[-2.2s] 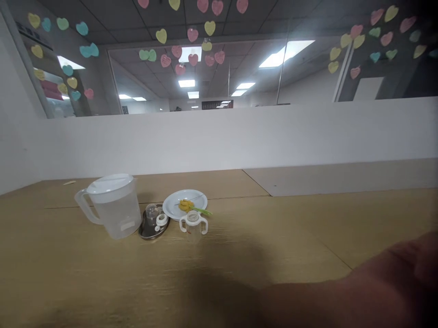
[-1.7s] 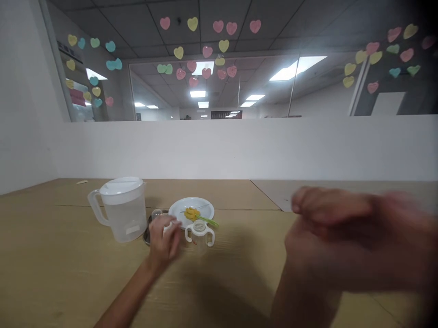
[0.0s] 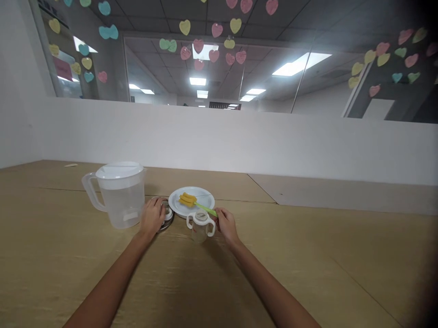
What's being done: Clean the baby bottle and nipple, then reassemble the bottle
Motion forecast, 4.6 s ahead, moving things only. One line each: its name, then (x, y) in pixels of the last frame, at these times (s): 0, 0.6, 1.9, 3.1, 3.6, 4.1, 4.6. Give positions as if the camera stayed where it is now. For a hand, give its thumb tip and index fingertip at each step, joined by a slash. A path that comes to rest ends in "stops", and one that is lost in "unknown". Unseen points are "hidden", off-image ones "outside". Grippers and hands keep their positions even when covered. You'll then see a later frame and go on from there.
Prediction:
clear baby bottle with white handles: (200, 228) (200, 228) (200, 228) (184, 174) (181, 173) (182, 177) (197, 184)
yellow sponge brush with green handle: (198, 205) (200, 205) (195, 208) (206, 174) (221, 159) (217, 169) (208, 176)
left hand: (163, 204)/(166, 200) (165, 208)/(166, 206) (180, 211)/(182, 203) (191, 171)/(182, 159) (186, 176)/(183, 161) (183, 183)/(192, 167) (194, 187)/(203, 172)
right hand: (216, 206)/(214, 215) (218, 205)/(216, 211) (210, 208)/(210, 212) (225, 163)/(220, 171) (252, 155)/(240, 162) (247, 152)/(236, 164) (219, 162)/(215, 170)

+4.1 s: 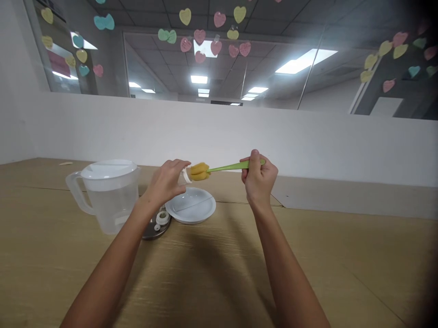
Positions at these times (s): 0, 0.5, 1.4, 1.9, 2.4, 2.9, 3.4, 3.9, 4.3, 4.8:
clear baby bottle with white handles: (180, 177) (197, 184) (182, 181) (204, 198) (207, 248) (202, 247) stops
yellow sponge brush with green handle: (219, 169) (212, 175) (258, 174) (229, 209) (220, 216) (218, 220) stops
thin wire straw brush: (193, 205) (193, 205) (193, 205) (193, 205) (193, 205) (193, 205) (193, 205) (191, 206) (205, 205) (222, 169)
clear nipple with weighted straw: hidden hidden hidden hidden hidden hidden hidden (158, 207) (171, 187) (184, 184)
left hand: (181, 184)/(190, 166) (192, 189)/(203, 172) (184, 185)/(197, 182) (212, 201)/(207, 170) (210, 253)/(220, 232) (211, 236)/(214, 215) (163, 218)/(162, 216) (161, 211)/(161, 206) (161, 195)/(167, 193) (179, 184)/(179, 188)
right hand: (256, 148)/(241, 163) (221, 160)/(217, 169) (262, 164)/(263, 173) (232, 214)/(231, 211) (224, 231)/(225, 231) (218, 213)/(223, 219) (207, 200)/(207, 201) (209, 201)/(208, 200) (213, 186)/(211, 184) (234, 170)/(254, 146)

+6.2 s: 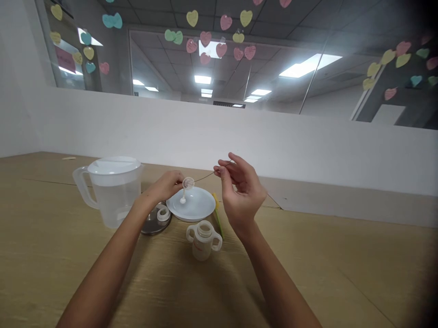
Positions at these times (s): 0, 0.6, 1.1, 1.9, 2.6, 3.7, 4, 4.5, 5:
thin wire straw brush: (214, 173) (211, 172) (201, 176) (205, 180) (200, 178) (211, 174) (203, 191) (193, 206) (193, 206)
clear nipple with weighted straw: (188, 184) (188, 185) (191, 183) (198, 183) (196, 181) (190, 194) (193, 207) (202, 182) (210, 194)
left hand: (184, 185)/(184, 190) (184, 185)/(182, 191) (190, 185)/(187, 190) (201, 187)/(201, 191) (200, 184)/(197, 191) (187, 194)/(188, 196) (190, 209)/(191, 210) (202, 189)/(199, 196) (187, 203)/(188, 201)
right hand: (224, 170)/(229, 156) (222, 171)/(227, 157) (210, 177)/(208, 166) (204, 178)/(201, 175) (200, 177)/(196, 178) (214, 170)/(208, 171) (207, 184)/(204, 185) (209, 177)/(204, 179) (202, 193)/(202, 194)

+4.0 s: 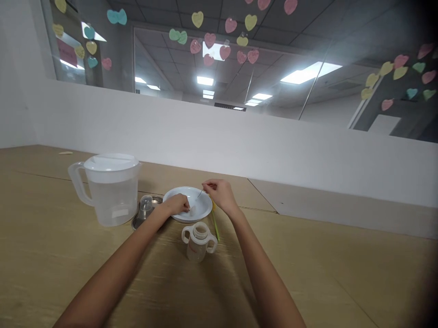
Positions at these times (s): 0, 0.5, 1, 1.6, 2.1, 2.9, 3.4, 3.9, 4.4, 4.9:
clear baby bottle with white handles: (198, 243) (198, 243) (198, 243) (198, 243) (198, 243) (198, 243) (198, 243) (198, 241) (194, 240) (191, 237)
thin wire straw brush: (201, 192) (190, 207) stops
clear nipple with weighted straw: (190, 208) (200, 183) (208, 196) (206, 202) (202, 224) (200, 228) (200, 228) (196, 216) hidden hidden
white bottle collar ring: (159, 214) (159, 214) (159, 214) (159, 215) (156, 202) (213, 190) (208, 193) (198, 220) (193, 225) (194, 225)
left hand: (186, 210)/(187, 210) (199, 190)/(196, 196) (183, 204)/(185, 201) (160, 214)/(159, 210) (154, 197)/(156, 192) (204, 187)/(197, 192) (206, 186)/(201, 190) (199, 252)/(192, 217) (197, 244)/(189, 213) (196, 242)/(186, 215)
right hand: (205, 185)/(201, 186) (207, 178)/(202, 180) (200, 194)/(200, 195) (196, 202)/(200, 200) (190, 224)/(199, 211) (202, 202)/(202, 189) (203, 201)/(206, 197) (197, 236)/(191, 216) (193, 234)/(192, 218) (196, 217)/(197, 216)

